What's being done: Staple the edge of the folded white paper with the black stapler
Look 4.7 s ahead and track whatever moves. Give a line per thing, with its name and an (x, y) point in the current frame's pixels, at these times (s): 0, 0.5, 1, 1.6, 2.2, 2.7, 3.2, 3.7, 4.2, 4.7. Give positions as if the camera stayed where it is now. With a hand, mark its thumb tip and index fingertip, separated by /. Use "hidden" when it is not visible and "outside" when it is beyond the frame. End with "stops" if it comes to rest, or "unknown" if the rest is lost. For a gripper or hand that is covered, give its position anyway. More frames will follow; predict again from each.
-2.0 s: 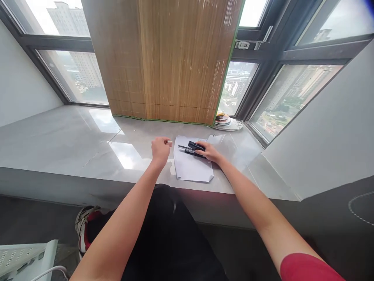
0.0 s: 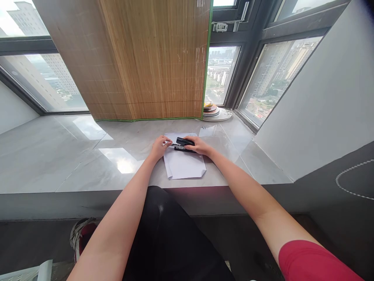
black stapler: (184, 144) (184, 145) (184, 145) (203, 134) (197, 137) stops
folded white paper: (184, 158) (184, 158) (184, 158) (181, 158) (174, 160) (176, 159) (178, 163) stops
left hand: (171, 143)/(172, 144) (168, 146)/(170, 142) (176, 153)/(177, 139) (164, 149)/(166, 146) (156, 149)/(157, 142) (155, 145)/(155, 140) (182, 145)/(182, 140) (189, 155)/(193, 146) stops
right hand: (184, 147)/(181, 143) (184, 147)/(181, 143) (183, 148)/(181, 144) (201, 134)/(199, 127) (198, 139)/(192, 133) (196, 139)/(190, 133) (193, 136)/(189, 132) stops

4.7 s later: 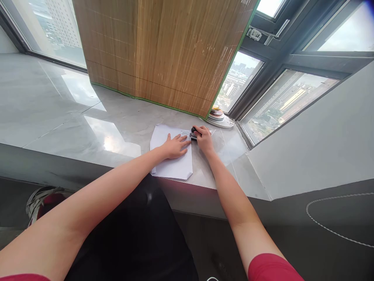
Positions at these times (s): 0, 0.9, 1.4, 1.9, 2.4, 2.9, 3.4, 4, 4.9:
black stapler: (195, 133) (196, 134) (196, 134) (194, 135) (202, 133) (186, 132) (179, 139) (177, 138) (207, 146)
left hand: (187, 149)/(192, 142) (189, 150)/(193, 140) (189, 150)/(192, 139) (188, 150)/(192, 140) (188, 150)/(190, 140) (162, 122)/(165, 126) (147, 128)/(151, 132) (144, 125)/(148, 128) (145, 126)/(148, 130)
right hand: (196, 131)/(190, 128) (196, 132)/(191, 129) (196, 133)/(191, 129) (194, 136)/(188, 134) (206, 136)/(205, 129) (186, 135)/(188, 129) (212, 128)/(212, 134) (177, 137)/(177, 130) (232, 137)/(236, 142)

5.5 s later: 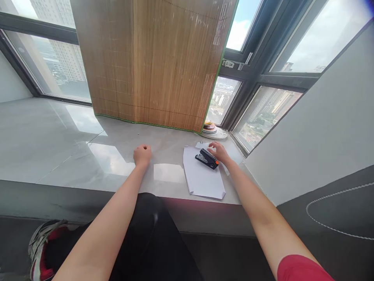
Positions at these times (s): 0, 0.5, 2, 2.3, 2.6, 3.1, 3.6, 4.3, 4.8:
black stapler: (207, 158) (207, 158) (207, 158) (207, 158) (155, 151) (179, 154) stops
folded white paper: (203, 173) (203, 173) (203, 173) (134, 164) (146, 163) (173, 167) (176, 168) stops
left hand: (147, 148)/(151, 152) (146, 147)/(149, 151) (130, 156)/(134, 159) (139, 162)/(132, 155) (158, 165)/(149, 156) (186, 168)/(175, 159) (166, 162)/(167, 159) (166, 152)/(170, 150) (162, 146)/(165, 146)
right hand: (208, 149)/(208, 149) (196, 148)/(195, 143) (208, 151)/(217, 157) (209, 150)/(217, 157) (209, 150)/(217, 156) (209, 149)/(218, 156) (196, 153)/(202, 157) (186, 160)/(183, 155) (196, 155)/(191, 155)

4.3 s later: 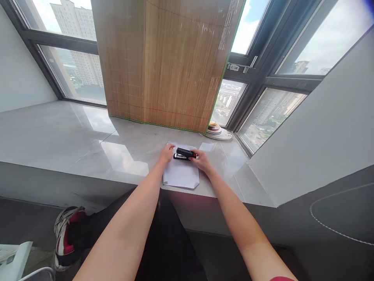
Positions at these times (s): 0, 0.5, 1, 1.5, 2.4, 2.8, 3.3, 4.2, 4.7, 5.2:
left hand: (172, 149)/(176, 148) (169, 144)/(171, 144) (167, 142)/(169, 143) (166, 142)/(168, 143) (169, 143)/(169, 141) (169, 136)/(166, 137) (191, 144)/(189, 143) (180, 139)/(179, 141) (178, 140)/(177, 142) (171, 135)/(170, 140)
right hand: (190, 157)/(188, 152) (200, 153)/(195, 153) (200, 154)/(199, 158) (188, 155)/(189, 150) (189, 152)/(185, 150) (187, 155)/(189, 152) (188, 151)/(186, 148) (208, 141)/(207, 141) (209, 144)/(208, 144) unknown

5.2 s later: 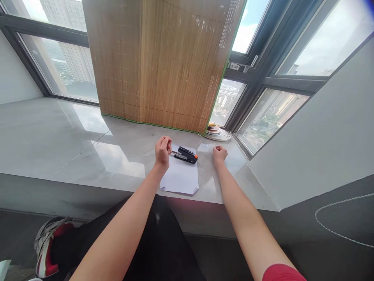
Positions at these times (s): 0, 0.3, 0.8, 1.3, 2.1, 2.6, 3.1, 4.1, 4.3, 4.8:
black stapler: (186, 155) (186, 155) (186, 155) (186, 155) (185, 154) (186, 154) (186, 154) (187, 151) (189, 147) (177, 153)
left hand: (171, 138)/(170, 143) (156, 138)/(157, 140) (155, 138)/(158, 138) (166, 136)/(166, 138) (174, 151)/(177, 150) (174, 153)/(176, 152) (174, 154)/(175, 153) (174, 153)/(174, 144) (180, 157)/(183, 143) (156, 143)/(158, 144)

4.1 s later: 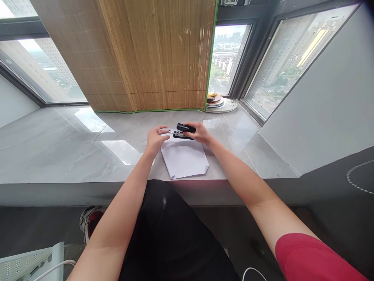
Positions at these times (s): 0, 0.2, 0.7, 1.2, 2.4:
black stapler: (185, 131) (185, 127) (174, 136) (178, 138) (178, 138)
left hand: (171, 137)/(169, 127) (177, 139)/(177, 123) (150, 130)/(152, 130) (147, 133)/(151, 134) (149, 133)/(152, 135)
right hand: (182, 133)/(181, 128) (182, 128)/(181, 123) (171, 137)/(173, 134) (204, 113)/(205, 123) (236, 121)/(244, 128)

